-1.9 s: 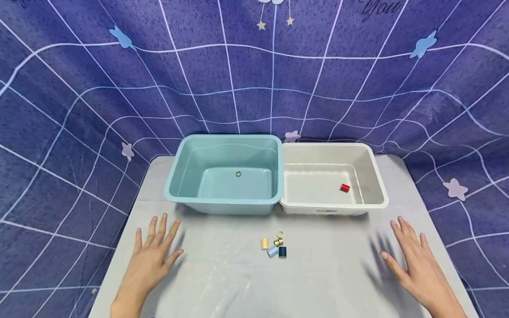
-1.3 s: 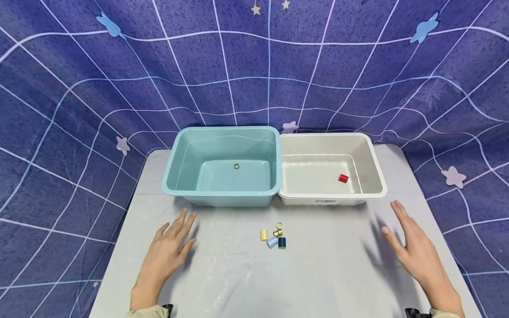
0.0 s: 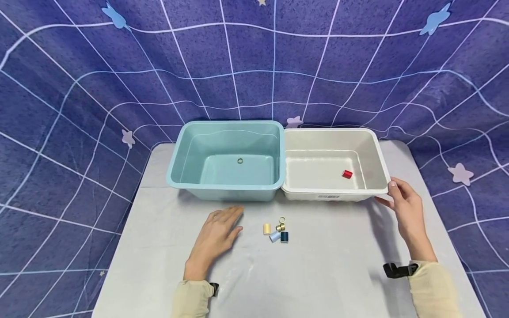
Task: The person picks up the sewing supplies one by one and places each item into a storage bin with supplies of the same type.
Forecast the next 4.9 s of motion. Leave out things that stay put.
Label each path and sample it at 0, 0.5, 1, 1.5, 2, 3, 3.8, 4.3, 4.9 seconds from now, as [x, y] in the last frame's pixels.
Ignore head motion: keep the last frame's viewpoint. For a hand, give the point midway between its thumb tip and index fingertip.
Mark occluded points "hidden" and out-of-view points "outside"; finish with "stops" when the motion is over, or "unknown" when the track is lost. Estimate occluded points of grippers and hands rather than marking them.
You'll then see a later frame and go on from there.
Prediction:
yellow thread spool: [266, 229] [266, 229] [266, 229] [266, 229] [267, 229] [265, 227] [281, 220] [300, 209] [319, 189]
left hand: [236, 218] [247, 220] [254, 223] [258, 226] [259, 227] [259, 228] [274, 220] [292, 210] [310, 190]

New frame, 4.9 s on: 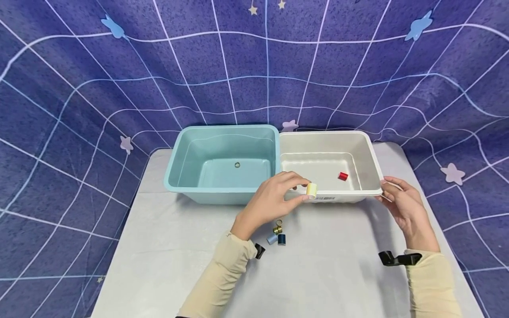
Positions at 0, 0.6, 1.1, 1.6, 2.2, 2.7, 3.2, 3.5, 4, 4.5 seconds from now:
yellow thread spool: [312, 189] [318, 162] [325, 147] [334, 141] [339, 140] [341, 145] [342, 151] [342, 154] [339, 161] [331, 165]
left hand: [304, 191] [310, 165] [316, 150] [324, 142] [330, 142] [333, 147] [333, 153] [332, 156] [329, 163] [319, 165]

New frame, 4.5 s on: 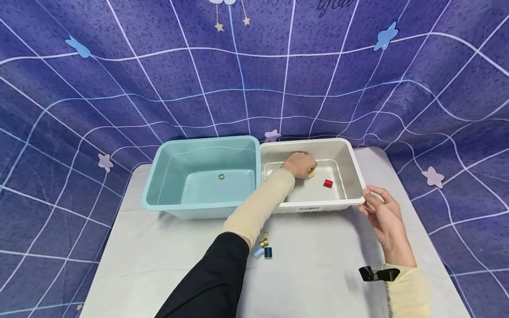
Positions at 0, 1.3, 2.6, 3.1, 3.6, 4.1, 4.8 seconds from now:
left hand: [303, 172] [318, 168] [310, 158] [301, 178] [305, 212] [291, 247] [267, 238]

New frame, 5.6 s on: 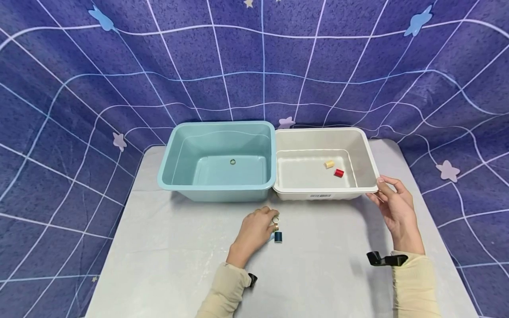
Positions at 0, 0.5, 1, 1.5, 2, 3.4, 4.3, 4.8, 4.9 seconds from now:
light blue thread spool: [271, 237] [270, 236] [269, 236] [268, 237] [266, 238] [290, 223] [313, 193] [321, 161] [322, 156]
left hand: [273, 220] [265, 228] [261, 240] [260, 239] [259, 240] [284, 223] [306, 192] [315, 160] [315, 156]

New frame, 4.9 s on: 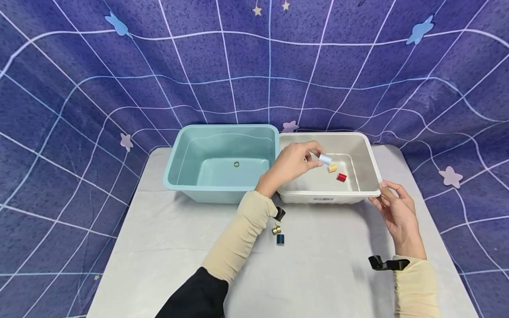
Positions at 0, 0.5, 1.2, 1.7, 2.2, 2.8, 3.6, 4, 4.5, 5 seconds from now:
light blue thread spool: [325, 159] [327, 152] [328, 144] [328, 147] [326, 159] [322, 169] [319, 172] stops
left hand: [318, 159] [322, 152] [323, 144] [321, 148] [318, 160] [312, 163] [318, 155] [323, 153] [339, 155] [351, 171]

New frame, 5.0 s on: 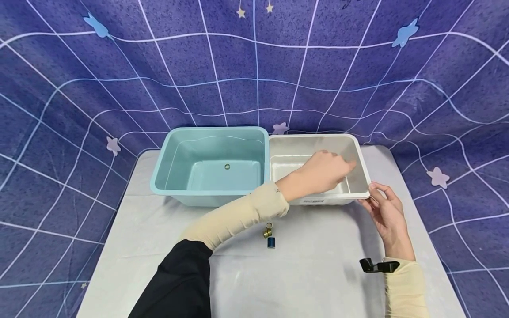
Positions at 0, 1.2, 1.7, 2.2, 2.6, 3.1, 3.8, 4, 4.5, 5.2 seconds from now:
dark teal thread spool: [271, 242] [271, 242] [271, 242] [271, 242] [271, 242] [270, 241] [270, 239] [272, 236] [277, 225] [282, 198]
left hand: [340, 173] [327, 245] [299, 236] [271, 230] [267, 238] [268, 242] [268, 239] [270, 236] [274, 225] [282, 200]

